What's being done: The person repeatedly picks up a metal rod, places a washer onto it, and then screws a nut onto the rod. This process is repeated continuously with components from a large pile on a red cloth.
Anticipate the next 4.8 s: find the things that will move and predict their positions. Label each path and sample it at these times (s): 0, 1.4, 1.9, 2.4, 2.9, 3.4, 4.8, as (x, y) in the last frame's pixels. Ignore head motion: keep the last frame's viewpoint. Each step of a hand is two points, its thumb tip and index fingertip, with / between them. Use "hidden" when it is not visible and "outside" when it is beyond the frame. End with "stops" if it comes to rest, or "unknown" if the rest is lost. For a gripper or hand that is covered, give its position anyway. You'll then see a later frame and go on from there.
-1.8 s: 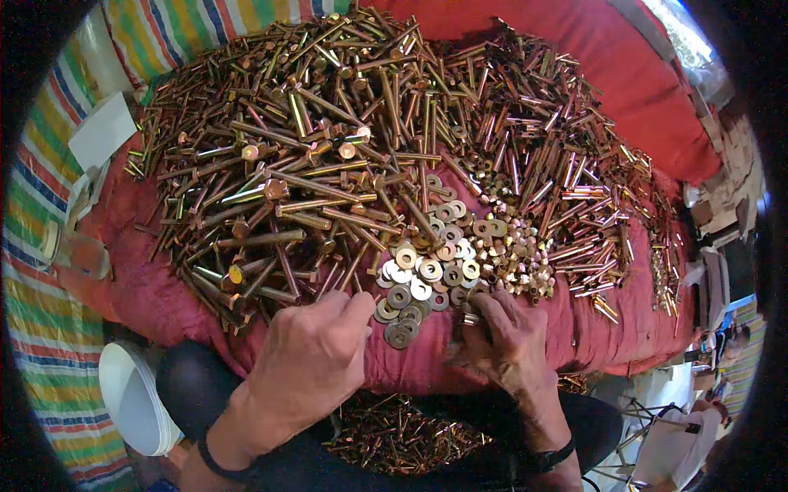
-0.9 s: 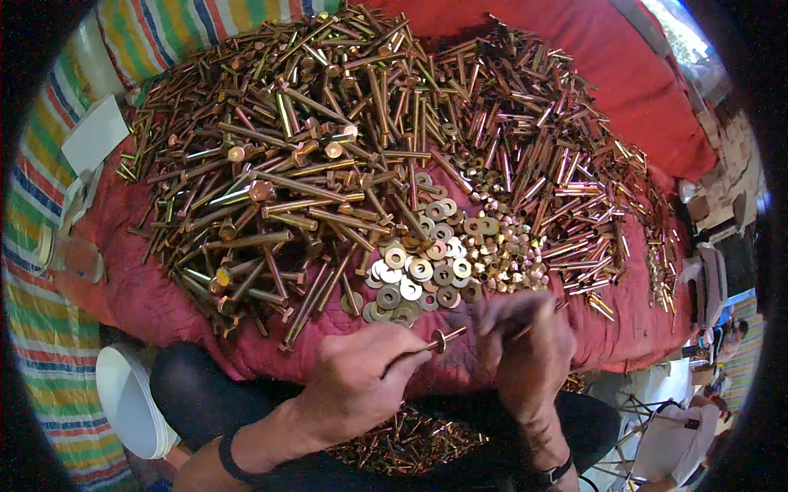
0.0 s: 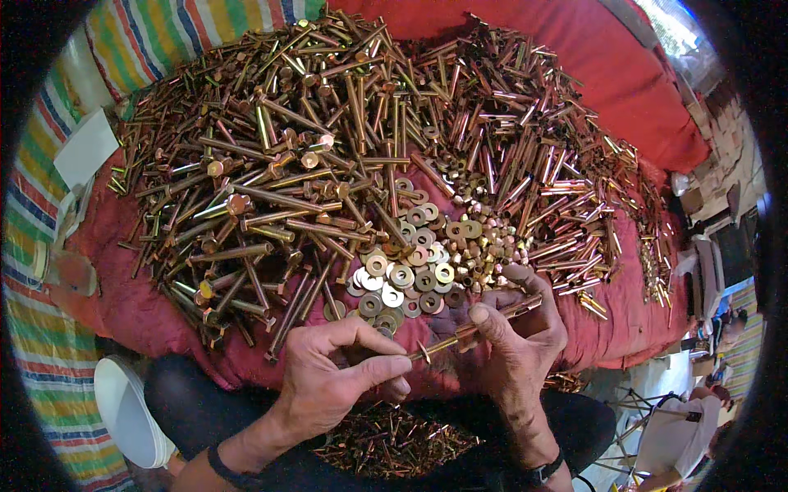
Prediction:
brass-colored hex bolt: (419, 354) (412, 362) (410, 357) (416, 365) (420, 383) (420, 383) (423, 373)
metal anchor sleeve: (502, 315) (427, 359) (418, 354) (424, 365) (426, 382) (425, 382) (430, 372)
small brass-colored nut: hidden hidden (460, 317) (457, 359) (449, 380) hidden (450, 369)
left hand: (404, 361)/(401, 359) (410, 370)/(421, 357) (405, 366)/(412, 356) (408, 371)/(410, 369) (404, 381)/(412, 390) (411, 377)/(415, 392) (419, 381)/(419, 378)
right hand: (479, 300)/(497, 274) (506, 304)/(513, 287) (478, 322)/(462, 302) (454, 372)/(452, 343) (452, 392)/(447, 367) (450, 393)/(449, 370) (450, 377)/(458, 336)

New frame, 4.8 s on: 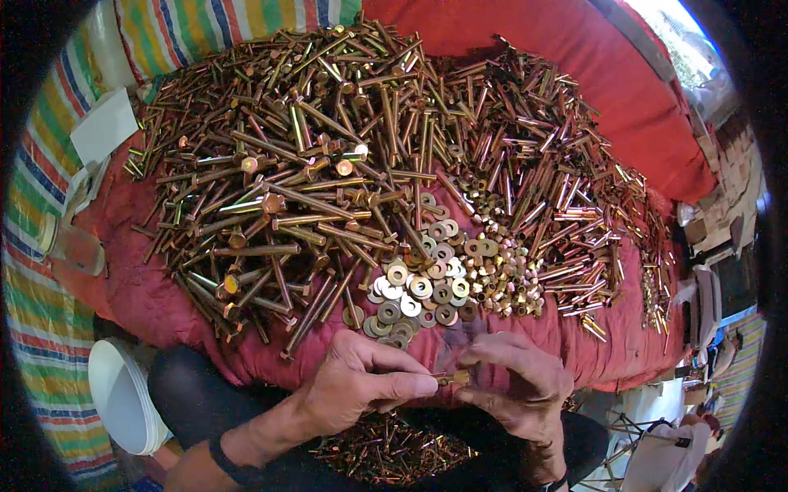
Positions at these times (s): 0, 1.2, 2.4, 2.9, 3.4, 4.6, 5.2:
brass-colored hex bolt: hidden hidden (421, 340) (424, 362) (436, 366) (417, 395) (430, 381)
flat metal washer: hidden hidden hidden (465, 331) (448, 359) (392, 401) hidden
metal anchor sleeve: hidden hidden hidden (496, 348) (491, 386) (442, 389) (440, 380)
left hand: (432, 388)/(430, 385) (346, 300)/(339, 287) (410, 346)/(406, 355) (423, 369)/(410, 365) (422, 377)/(424, 370) (420, 356)/(441, 356) (431, 393)/(437, 379)
right hand: (461, 385)/(473, 347) (554, 287)/(553, 267) (478, 331)/(482, 314) (470, 341)/(476, 335) (460, 380)/(459, 364) (476, 361)/(456, 334) (502, 313)/(513, 303)

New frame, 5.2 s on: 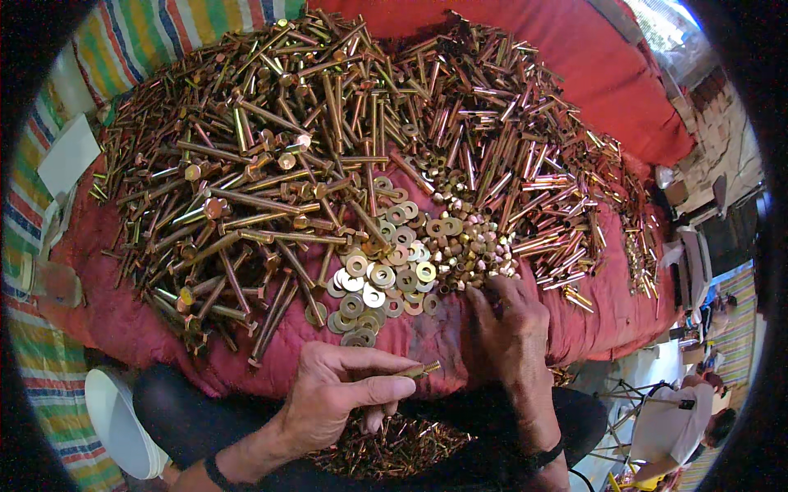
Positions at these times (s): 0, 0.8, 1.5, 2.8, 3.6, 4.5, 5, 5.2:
brass-colored hex bolt: (404, 374) (410, 362) (411, 377) (417, 376) (397, 416) hidden hidden hidden
metal anchor sleeve: (414, 371) (416, 361) (418, 376) (423, 374) (411, 421) hidden hidden hidden
small brass-colored nut: hidden hidden (440, 372) (440, 370) (433, 426) hidden hidden hidden
left hand: (405, 387)/(412, 371) (400, 370)/(400, 372) (405, 384)/(401, 378) (409, 381)/(409, 378) (407, 396)/(402, 390) (359, 263)/(375, 240) (264, 291)/(273, 262) (267, 285)/(281, 258)
right hand: (477, 294)/(488, 282) (451, 337)/(440, 325) (440, 386)/(435, 362) (438, 382)/(446, 338) (493, 321)/(494, 320) (532, 307)/(528, 290) (479, 325)/(495, 324) (477, 322)/(495, 325)

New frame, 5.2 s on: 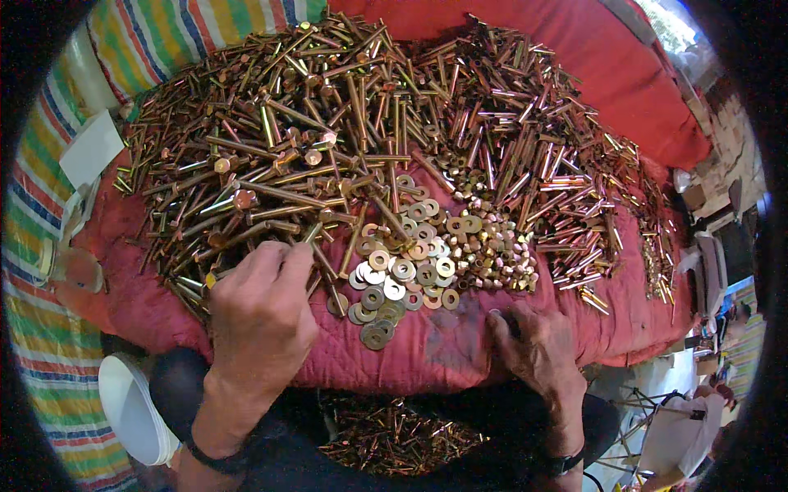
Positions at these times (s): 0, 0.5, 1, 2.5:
brass-colored hex bolt: (309, 237) (418, 351) (420, 348) (415, 362)
flat metal washer: (495, 315) (485, 320) hidden (433, 358)
metal anchor sleeve: hidden hidden (506, 330) (483, 362)
left hand: (291, 274)/(306, 248) (416, 356)/(417, 345) (418, 355)/(418, 343) (406, 367)/(408, 360)
right hand: (494, 320)/(512, 322) (488, 324)/(497, 316) (480, 333)/(490, 327) (471, 378)/(470, 354)

